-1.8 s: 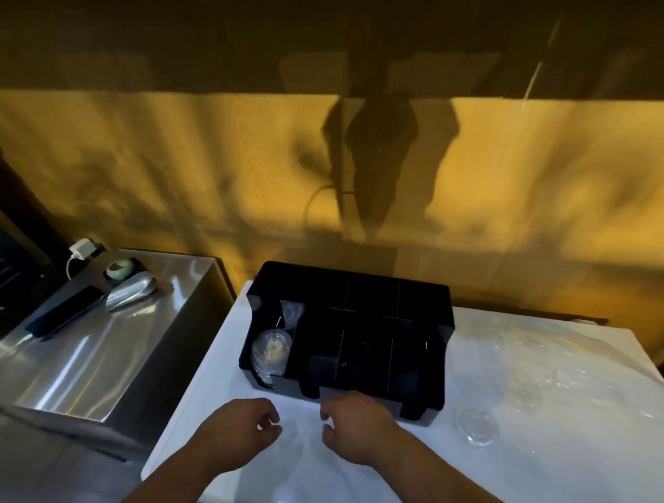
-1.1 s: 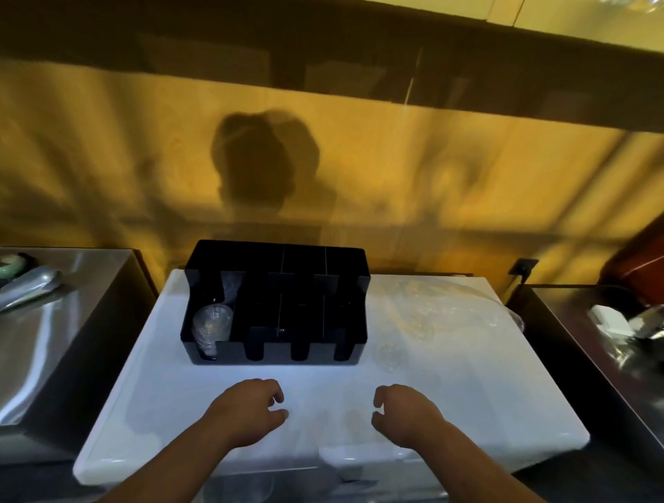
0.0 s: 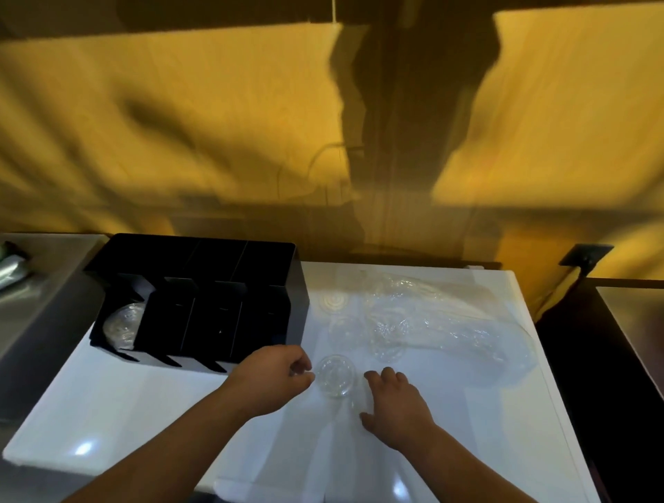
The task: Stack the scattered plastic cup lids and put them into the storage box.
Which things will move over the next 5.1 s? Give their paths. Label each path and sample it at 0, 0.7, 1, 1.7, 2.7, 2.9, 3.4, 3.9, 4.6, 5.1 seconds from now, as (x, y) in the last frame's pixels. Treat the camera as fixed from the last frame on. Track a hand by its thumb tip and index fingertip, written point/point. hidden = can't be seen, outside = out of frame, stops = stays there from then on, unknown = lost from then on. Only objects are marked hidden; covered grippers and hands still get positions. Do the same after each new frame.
stack of clear plastic cup lids: hidden (372, 397) (368, 396) (274, 346) (258, 340) (259, 341) (253, 337) (268, 339) (251, 346) (255, 341)
clear plastic cup lid: (335, 374) (335, 374) (335, 374) (331, 370) (332, 377) (332, 377) (336, 351) (285, 333) hidden hidden
clear plastic cup lid: hidden hidden hidden hidden hidden hidden (322, 382) (322, 382) (328, 380) (319, 328)
left hand: (313, 373)/(308, 371) (314, 374)/(311, 371) (313, 379)/(312, 363) (286, 336)/(292, 323) (263, 328)/(282, 323) (265, 330)/(283, 324) (259, 324)/(277, 318) (274, 310)/(301, 322) (259, 322)/(272, 316) (261, 309)/(277, 309)
right hand: (361, 416)/(369, 377) (356, 421)/(384, 378) (362, 398)/(372, 395) (328, 381)/(329, 356) (343, 397)/(338, 358) (331, 402)/(335, 352) (330, 352)/(334, 336) (279, 328)/(290, 338) (330, 396)/(329, 359) (321, 317)/(317, 332)

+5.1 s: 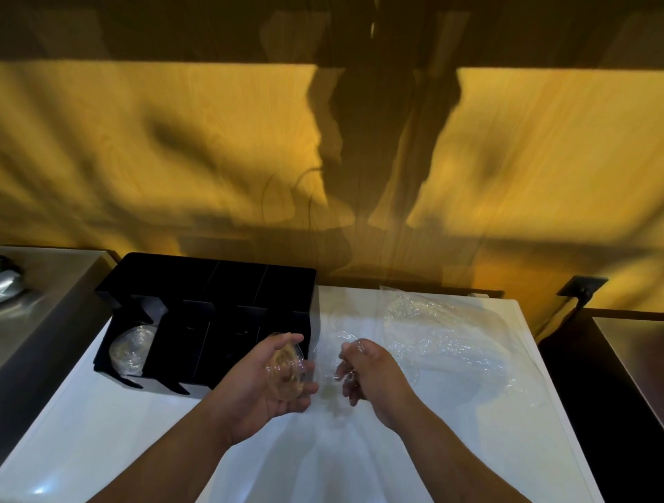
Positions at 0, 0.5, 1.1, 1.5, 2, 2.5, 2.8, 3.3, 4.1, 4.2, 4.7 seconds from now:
stack of clear plastic cup lids: (285, 371) (297, 374) (291, 372) (284, 368) (287, 369) (282, 371) (285, 367) (302, 363) (275, 340) (271, 338) (266, 338)
clear plastic cup lid: (345, 358) (321, 355) hidden hidden hidden hidden hidden hidden hidden hidden hidden
clear plastic cup lid: (357, 354) (357, 354) (357, 354) (357, 354) (359, 350) (355, 335) (346, 325) (318, 357) hidden hidden hidden
left hand: (294, 338)/(304, 337) (298, 331)/(322, 345) (301, 345)/(308, 336) (293, 345)/(305, 337) (296, 347)/(308, 340) (291, 346)/(304, 342) (289, 329)/(304, 335) (302, 322)/(333, 336) (278, 310)/(298, 310) (276, 309)/(296, 308) (269, 310)/(291, 308)
right hand: (345, 346)/(340, 361) (328, 346)/(331, 358) (335, 323)/(342, 330) (348, 358)/(348, 331) (344, 369)/(352, 332) (353, 336)/(350, 328) (350, 317)/(350, 316) (304, 345)/(316, 340) (334, 315)/(341, 294) (331, 327)/(340, 297) (337, 338)/(339, 308)

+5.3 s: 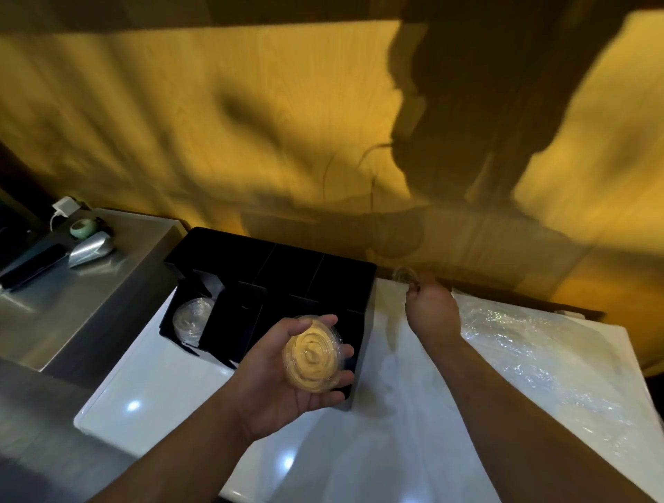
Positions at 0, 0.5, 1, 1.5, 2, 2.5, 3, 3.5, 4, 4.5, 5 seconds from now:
stack of clear plastic cup lids: (312, 355) (331, 360) (352, 388) (354, 382) (353, 389) (337, 398) (326, 389) (303, 383) (266, 383) (150, 416) (69, 420)
clear plastic cup lid: (407, 281) (390, 322) (358, 393) hidden hidden hidden hidden hidden hidden hidden hidden
clear plastic cup lid: (472, 394) (472, 394) (472, 394) (472, 394) (472, 394) (466, 393) (432, 418) (407, 343) (280, 369) hidden hidden
left hand: (320, 327)/(345, 324) (337, 321)/(363, 328) (369, 355)/(383, 345) (363, 345)/(382, 346) (368, 368)/(378, 351) (351, 384)/(364, 358) (334, 364)/(354, 353) (311, 355)/(329, 346) (257, 356)/(299, 358) (154, 374)/(192, 376) (52, 387)/(123, 380)
right hand: (416, 286)/(415, 286) (405, 316)/(405, 316) (372, 372)/(388, 363) (451, 419)/(451, 421) (446, 418)/(473, 409) (442, 398)/(474, 391) (409, 427)/(438, 399) (407, 333)/(394, 325) (274, 362)/(286, 363) (107, 465)/(138, 363) (21, 456)/(47, 386)

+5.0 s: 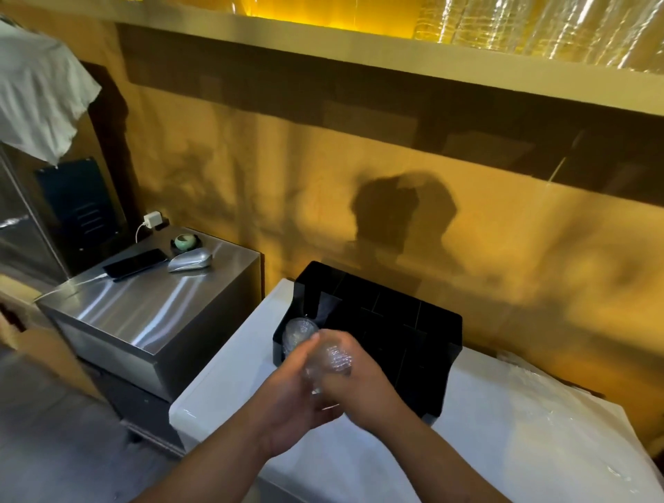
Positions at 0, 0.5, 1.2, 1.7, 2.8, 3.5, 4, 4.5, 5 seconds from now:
stack of clear plastic cup lids: (328, 365) (325, 369) (324, 349) (318, 335) (300, 322) stops
left hand: (321, 340)/(343, 350) (321, 362)/(321, 361) (313, 344)/(314, 345) (309, 327)/(308, 321) (295, 304)/(296, 305) (282, 334)/(276, 340) (279, 367)/(291, 356) (282, 352)/(288, 348) (282, 339)/(282, 334)
right hand: (317, 378)/(316, 340) (333, 364)/(330, 371) (334, 344)/(337, 356) (329, 332)/(336, 332) (310, 319)/(316, 314) (305, 333)/(307, 325) (301, 334)/(304, 320) (303, 339)/(303, 323) (302, 341)/(301, 328)

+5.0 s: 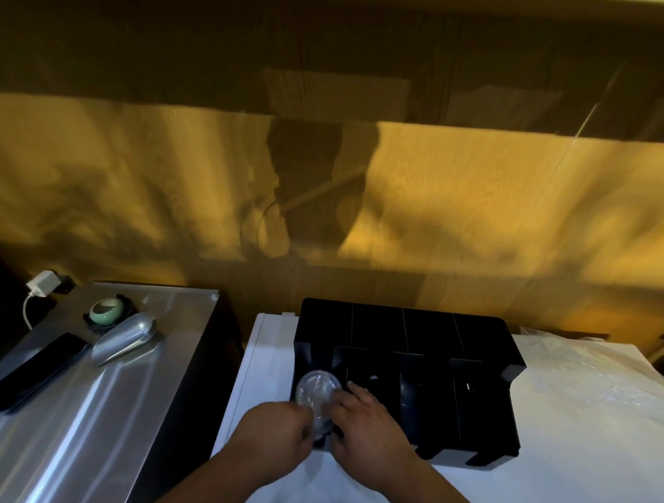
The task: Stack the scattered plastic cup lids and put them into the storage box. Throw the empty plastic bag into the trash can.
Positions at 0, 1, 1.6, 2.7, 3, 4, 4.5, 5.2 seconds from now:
left hand: (308, 435)/(304, 424) (301, 460)/(299, 414) (301, 482)/(312, 412) outside/(306, 495) outside outside (661, 448)/(622, 393) (587, 403)/(569, 358)
right hand: (336, 428)/(324, 402) (324, 442)/(328, 405) (333, 433)/(325, 379) (388, 491)/(392, 490) outside outside outside outside

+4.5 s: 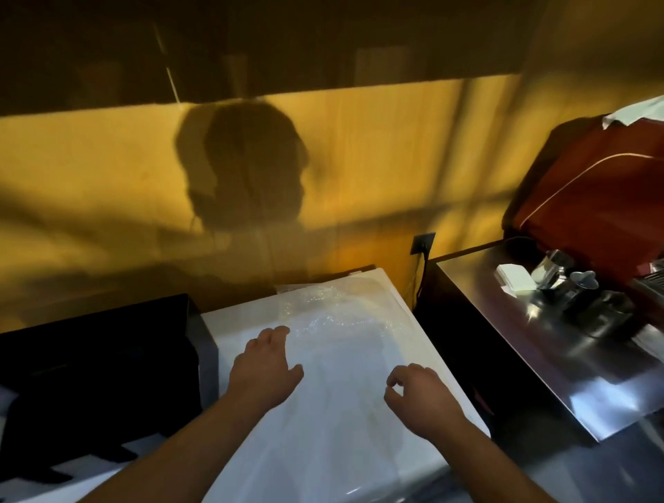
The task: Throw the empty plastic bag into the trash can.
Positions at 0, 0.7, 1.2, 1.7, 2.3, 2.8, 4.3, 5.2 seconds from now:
empty clear plastic bag: (334, 314) (332, 313) (366, 305) (350, 290) (357, 303) (342, 300) (332, 292) (330, 298)
left hand: (303, 361)/(286, 325) (290, 340)/(283, 304) (340, 324)/(333, 283) (367, 287)/(349, 292) (333, 299)/(329, 309) (307, 294)/(316, 301) (323, 306)/(319, 262) (328, 272)/(332, 279)
right hand: (386, 384)/(387, 379) (348, 361)/(355, 374) (352, 288)/(352, 318) (376, 303)/(370, 298) (398, 296)/(393, 294) (379, 276)/(373, 282) (351, 297)/(333, 288) (355, 282)/(349, 283)

